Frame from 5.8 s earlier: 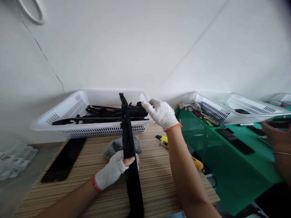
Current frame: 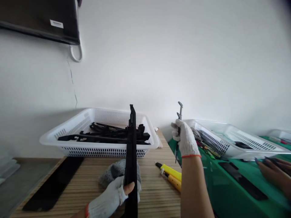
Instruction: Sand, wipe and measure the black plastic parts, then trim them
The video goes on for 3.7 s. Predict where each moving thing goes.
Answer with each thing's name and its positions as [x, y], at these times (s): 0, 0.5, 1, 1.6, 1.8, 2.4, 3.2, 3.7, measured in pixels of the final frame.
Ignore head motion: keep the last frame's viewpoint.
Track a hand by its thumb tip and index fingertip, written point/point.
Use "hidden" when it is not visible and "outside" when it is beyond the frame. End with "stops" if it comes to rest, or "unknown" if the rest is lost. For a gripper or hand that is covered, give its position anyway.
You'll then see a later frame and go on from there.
long black plastic part: [131, 162] [132, 162] [133, 162] [133, 162] [133, 161] [132, 159] [136, 152] [128, 160]
black caliper: [179, 126] [153, 132] [153, 131] [149, 135] [156, 127] [130, 141] [135, 135] [132, 139]
left hand: [136, 182]/[134, 194] [133, 177]/[133, 189] [136, 179]/[135, 190] [135, 178]/[132, 191] [135, 177]/[131, 190] [134, 180]/[132, 189] [115, 167]/[135, 187] [112, 178]/[139, 189]
right hand: [174, 121]/[176, 123] [155, 137]/[156, 142] [157, 127]/[155, 132] [154, 130]/[156, 140] [160, 124]/[157, 135] [132, 147]/[138, 149] [136, 139]/[139, 141] [129, 145]/[137, 143]

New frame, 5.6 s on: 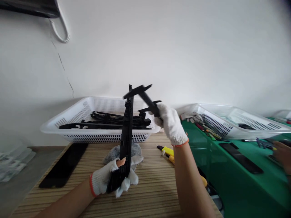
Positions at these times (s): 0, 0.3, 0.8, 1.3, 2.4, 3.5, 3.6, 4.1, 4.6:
long black plastic part: [126, 138] [127, 137] [133, 131] [132, 122] [127, 115] [127, 124] stops
black caliper: hidden [117, 138] [122, 130] [127, 128] [140, 122] [139, 127] [139, 127] [139, 125] [143, 126]
left hand: [123, 158]/[140, 160] [126, 158]/[139, 166] [119, 167]/[136, 160] [135, 155]/[135, 157] [129, 154]/[125, 149] [122, 154]/[120, 151] [123, 154]/[121, 151] [122, 154]/[120, 151] [123, 155]/[123, 151]

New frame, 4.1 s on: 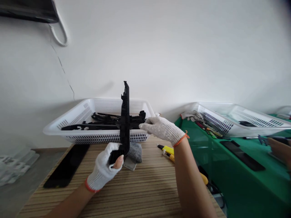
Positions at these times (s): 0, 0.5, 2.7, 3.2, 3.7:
black caliper: [137, 125] [142, 126] hidden [142, 126] [143, 128]
right hand: [140, 126]/[144, 130] [150, 129]/[144, 127] unknown

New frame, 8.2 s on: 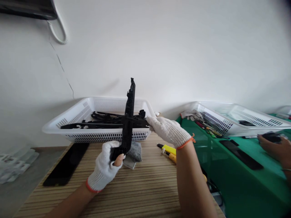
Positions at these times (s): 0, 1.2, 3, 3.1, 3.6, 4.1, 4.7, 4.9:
long black plastic part: [128, 121] [132, 125] [134, 129] [135, 129] [136, 131] stops
black caliper: [142, 122] [145, 118] hidden [147, 122] [150, 116] stops
left hand: [121, 152]/[116, 145] [122, 155]/[118, 148] [131, 175]/[137, 164] [131, 176]/[137, 165] [131, 179]/[138, 167] [136, 188]/[138, 167] [135, 172]/[135, 174] [136, 174]/[138, 173]
right hand: [152, 125]/[147, 122] [153, 114]/[151, 113] unknown

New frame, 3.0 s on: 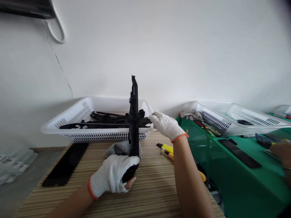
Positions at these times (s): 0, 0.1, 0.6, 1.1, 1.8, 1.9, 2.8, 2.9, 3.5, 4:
long black plastic part: [134, 128] [134, 128] [135, 130] [136, 130] [136, 132] [136, 133] [135, 143] [135, 144] stops
black caliper: hidden [146, 121] [150, 115] [151, 115] [151, 116] [151, 116] [153, 116] [153, 116] [155, 111] [154, 111]
left hand: [131, 175]/[137, 163] [131, 176]/[137, 164] [131, 178]/[138, 167] [136, 188]/[138, 167] [135, 172]/[135, 173] [136, 173]/[137, 172] [134, 169]/[140, 162] [134, 171]/[140, 163] [134, 170]/[137, 170] [134, 172]/[135, 174]

